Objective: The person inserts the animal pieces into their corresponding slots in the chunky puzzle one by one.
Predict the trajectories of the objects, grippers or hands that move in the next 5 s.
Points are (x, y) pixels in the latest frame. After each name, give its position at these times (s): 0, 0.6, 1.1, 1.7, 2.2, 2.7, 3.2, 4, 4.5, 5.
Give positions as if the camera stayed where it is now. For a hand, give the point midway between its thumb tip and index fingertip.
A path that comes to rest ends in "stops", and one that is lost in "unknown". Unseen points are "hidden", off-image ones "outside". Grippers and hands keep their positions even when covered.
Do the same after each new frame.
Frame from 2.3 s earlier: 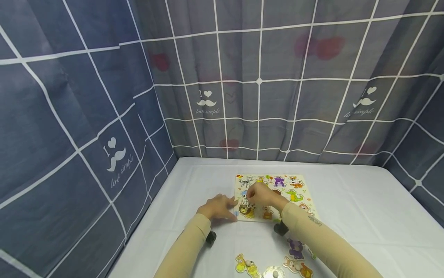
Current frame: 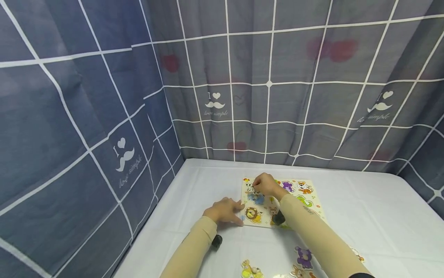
right hand: (253, 189) (252, 189) (252, 187) (252, 188) (252, 188) (252, 188) (255, 190) (257, 198) (258, 206) (258, 211)

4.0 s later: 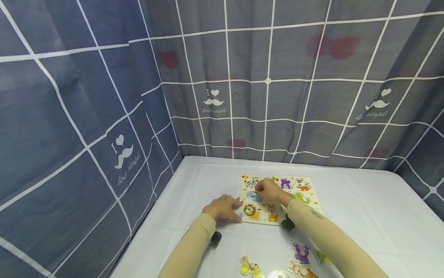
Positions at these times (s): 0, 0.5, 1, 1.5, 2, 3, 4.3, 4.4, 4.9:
right hand: (256, 195) (256, 204) (257, 208) (255, 219) (254, 226) (253, 258) (248, 273) stops

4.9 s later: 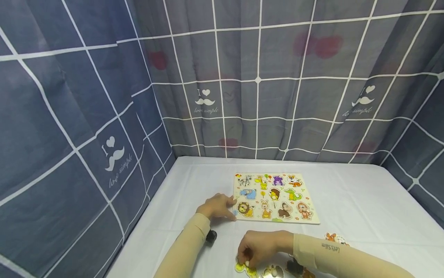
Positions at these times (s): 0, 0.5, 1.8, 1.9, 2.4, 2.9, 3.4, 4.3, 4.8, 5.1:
yellow giraffe puzzle piece: (246, 269) (246, 266) (251, 240) (252, 238) (255, 230) (258, 222) (260, 216) (263, 205) (265, 197) (266, 192)
right hand: (246, 269) (246, 265) (250, 241) (251, 239) (254, 230) (257, 222) (260, 214) (264, 204) (266, 196) (267, 190)

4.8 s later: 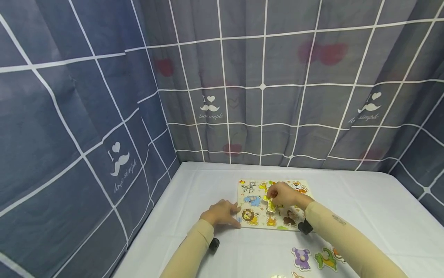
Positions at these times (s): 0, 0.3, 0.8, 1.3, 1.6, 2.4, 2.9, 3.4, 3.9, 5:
yellow giraffe puzzle piece: (270, 204) (270, 199) (269, 192) (268, 191) stops
right hand: (271, 202) (271, 197) (270, 190) (269, 189) (269, 189) (266, 190) (266, 190) (266, 190) (267, 190) (274, 195)

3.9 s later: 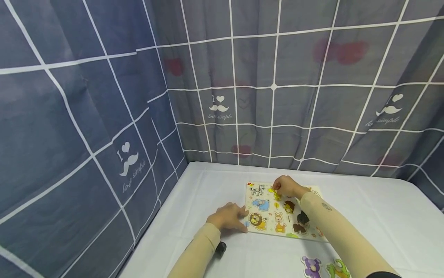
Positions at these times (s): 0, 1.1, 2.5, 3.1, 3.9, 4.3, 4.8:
right hand: (276, 194) (283, 199) (285, 223) (297, 238) (321, 260) (330, 267) (335, 271)

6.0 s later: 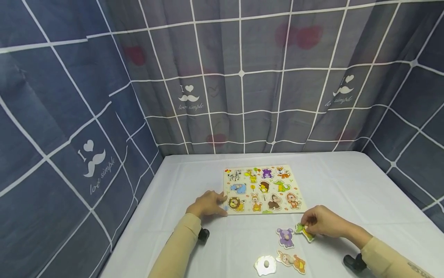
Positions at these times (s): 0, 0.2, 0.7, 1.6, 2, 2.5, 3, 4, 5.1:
green crocodile puzzle piece: (305, 232) (304, 230) (302, 221) (296, 209) (293, 204) (292, 200) (289, 196) (283, 189) (281, 188)
right hand: (304, 233) (303, 231) (302, 222) (295, 209) (292, 205) (290, 200) (287, 195) (283, 191) (281, 188)

